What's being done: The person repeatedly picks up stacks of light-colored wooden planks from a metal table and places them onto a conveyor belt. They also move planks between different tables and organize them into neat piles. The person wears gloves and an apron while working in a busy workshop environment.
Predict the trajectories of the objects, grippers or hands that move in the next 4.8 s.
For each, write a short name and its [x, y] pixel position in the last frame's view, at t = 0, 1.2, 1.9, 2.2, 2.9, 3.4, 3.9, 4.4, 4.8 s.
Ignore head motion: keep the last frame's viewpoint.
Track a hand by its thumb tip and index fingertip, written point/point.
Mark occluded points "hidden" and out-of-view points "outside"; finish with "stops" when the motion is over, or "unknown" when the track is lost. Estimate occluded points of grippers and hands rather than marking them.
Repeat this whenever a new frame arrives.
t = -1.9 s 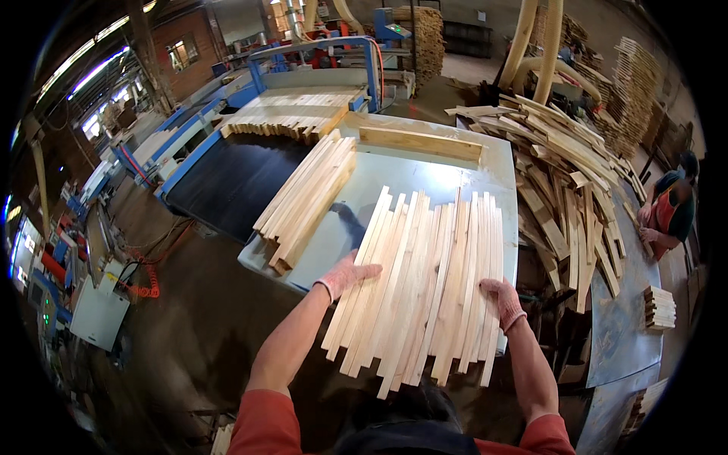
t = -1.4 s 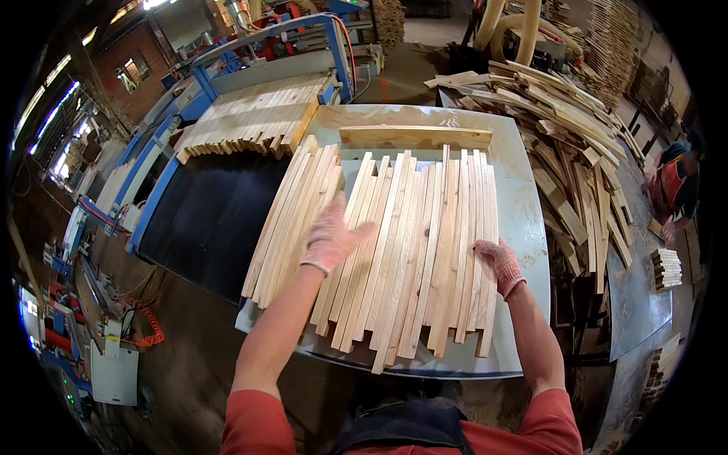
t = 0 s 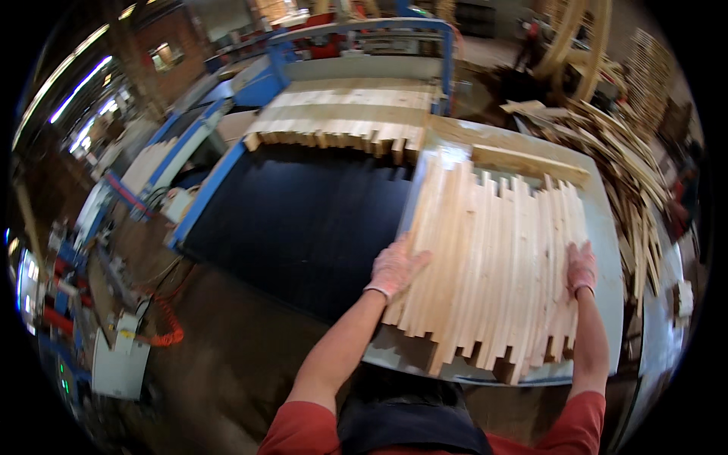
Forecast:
wide bundle of light wooden planks: [491, 267] [494, 251] [490, 254] [488, 254] [479, 250] [486, 249] stops
left hand: [426, 255]/[406, 234] [397, 232]/[392, 217] [387, 232]/[384, 219] [388, 232]/[385, 220] [406, 242]/[399, 230] [416, 242]/[401, 229] stops
right hand: [573, 246]/[590, 241] [561, 224]/[576, 226] [558, 221]/[573, 223] [558, 222]/[574, 221] [560, 222]/[577, 221] stops

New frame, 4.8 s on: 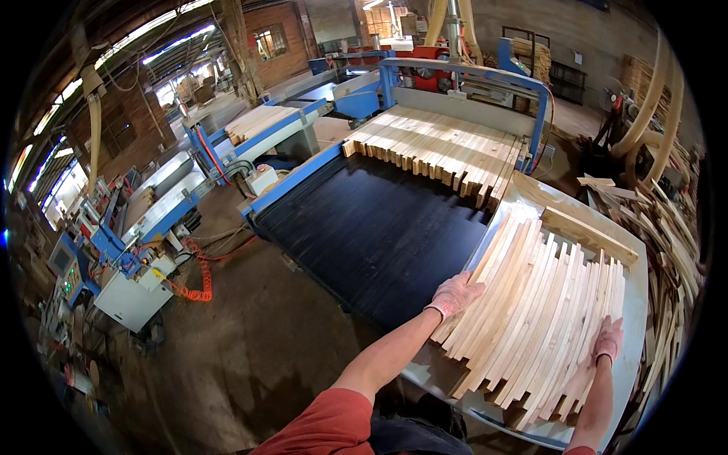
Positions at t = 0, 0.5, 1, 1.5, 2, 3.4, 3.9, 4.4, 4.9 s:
wide bundle of light wooden planks: [539, 321] [539, 320] [538, 323] [531, 323] [530, 321] [532, 327] [534, 329] [414, 256] [352, 217]
left hand: [482, 287]/[469, 273] [483, 287]/[468, 273] [481, 288]/[465, 273] [476, 288]/[472, 278] [473, 289]/[470, 279] [477, 295]/[469, 282] [485, 305]/[467, 271] [365, 226]/[358, 206] [312, 185]/[302, 171]
right hand: [609, 317]/[620, 320] [610, 318]/[621, 320] [608, 320]/[621, 322] [606, 322]/[619, 326] [605, 323]/[618, 328] [606, 340]/[617, 332] [609, 343]/[598, 362] [493, 287]/[494, 305] [388, 237]/[394, 252]

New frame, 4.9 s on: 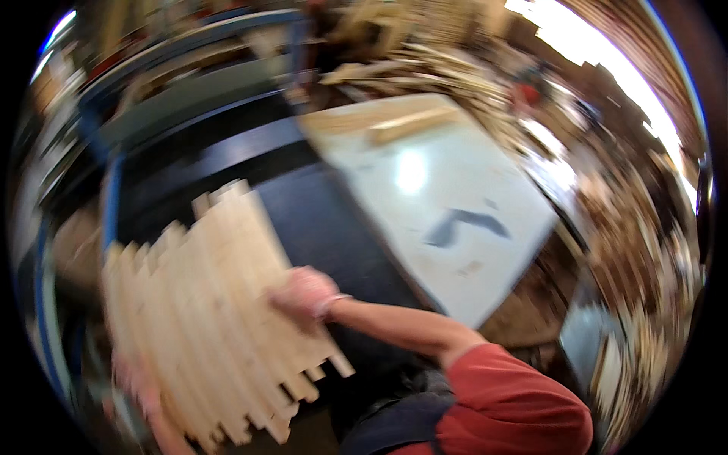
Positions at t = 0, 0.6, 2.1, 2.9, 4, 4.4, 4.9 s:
wide bundle of light wooden planks: [210, 313] [310, 285] stops
narrow bundle of light wooden planks: hidden [604, 377] [604, 377] [601, 369] [591, 352] [586, 301] [534, 241]
left hand: [132, 327]/[107, 323] [301, 255]/[278, 234] [564, 293]/[563, 293] [591, 364]/[589, 351] [603, 349]/[594, 336] [603, 309]/[592, 293] [565, 264]/[539, 252]
right hand: [275, 292]/[292, 295] [394, 352]/[400, 356] [562, 384]/[558, 392] [605, 399]/[601, 407] [601, 357]/[592, 367] [603, 299]/[595, 313] [560, 223]/[554, 231]

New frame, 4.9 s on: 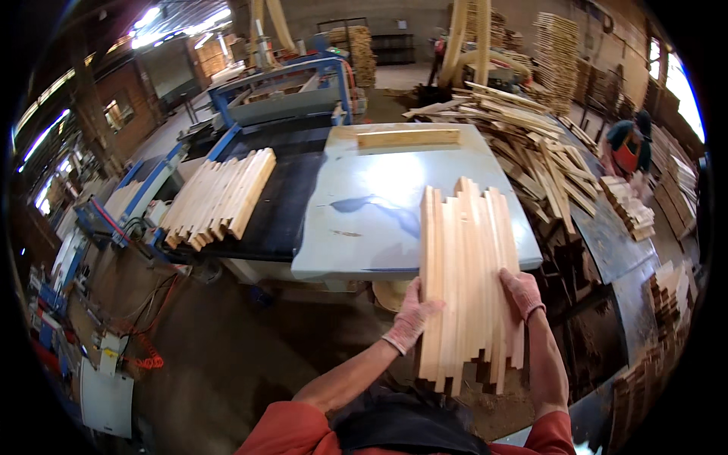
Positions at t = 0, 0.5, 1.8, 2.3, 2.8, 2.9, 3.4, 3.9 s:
wide bundle of light wooden planks: [218, 198] [218, 198] [221, 202] [222, 214] [228, 184] [228, 170] [255, 141] hidden
narrow bundle of light wooden planks: [469, 284] [362, 232] [295, 211] [295, 211] [288, 180] [287, 163] [293, 134] hidden
single wooden plank: hidden hidden [348, 210] [333, 201] [345, 214] stops
left hand: [441, 302]/[427, 279] [340, 226]/[320, 230] [224, 216]/[214, 203] [160, 218]/[156, 213] [179, 207]/[178, 208] [188, 206]/[192, 205] [313, 288]/[329, 295] [451, 327]/[456, 336]
right hand: [504, 271]/[506, 285] [386, 219]/[401, 226] [347, 212]/[355, 218] [324, 203]/[334, 201] [298, 204]/[317, 204] [295, 208]/[313, 205] [380, 300]/[387, 289] [487, 360]/[487, 355]

